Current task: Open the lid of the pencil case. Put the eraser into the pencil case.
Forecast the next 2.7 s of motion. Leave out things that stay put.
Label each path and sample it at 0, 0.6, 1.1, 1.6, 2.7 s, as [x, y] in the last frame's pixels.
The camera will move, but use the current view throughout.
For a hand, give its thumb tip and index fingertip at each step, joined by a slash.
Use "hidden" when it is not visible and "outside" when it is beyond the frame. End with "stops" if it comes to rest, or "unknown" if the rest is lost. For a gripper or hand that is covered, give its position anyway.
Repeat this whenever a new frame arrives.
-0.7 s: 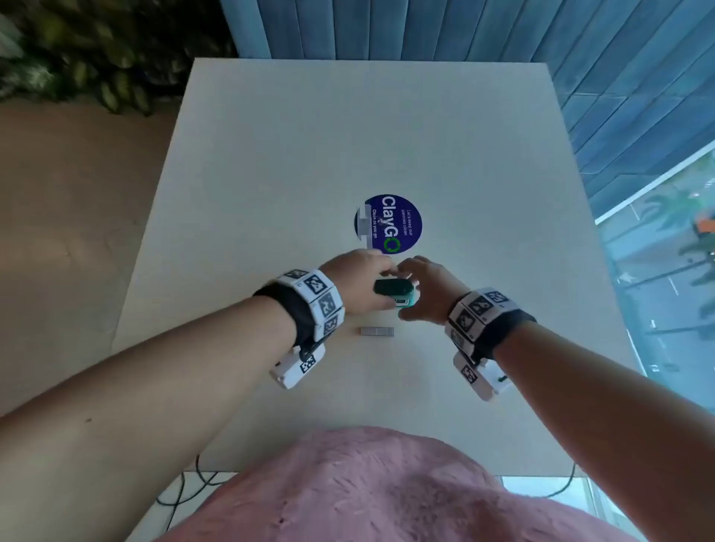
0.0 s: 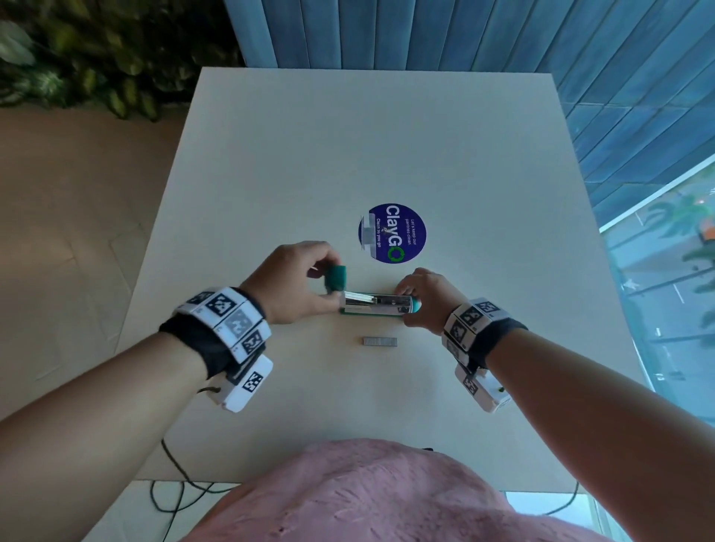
teal and metal hinged case (stapler-like): [372, 301] [347, 303] stops
small gray bar (eraser or staple strip): [379, 341] [379, 341] [376, 342] [397, 297] hidden
left hand: [338, 298]/[338, 277] [286, 315]/[287, 300] [285, 316]/[286, 302] [287, 315]/[287, 301] [280, 318]/[286, 300]
right hand: [406, 319]/[397, 295] [408, 317]/[397, 295] [377, 350]/[366, 334] [392, 299]/[385, 296] [403, 319]/[401, 294]

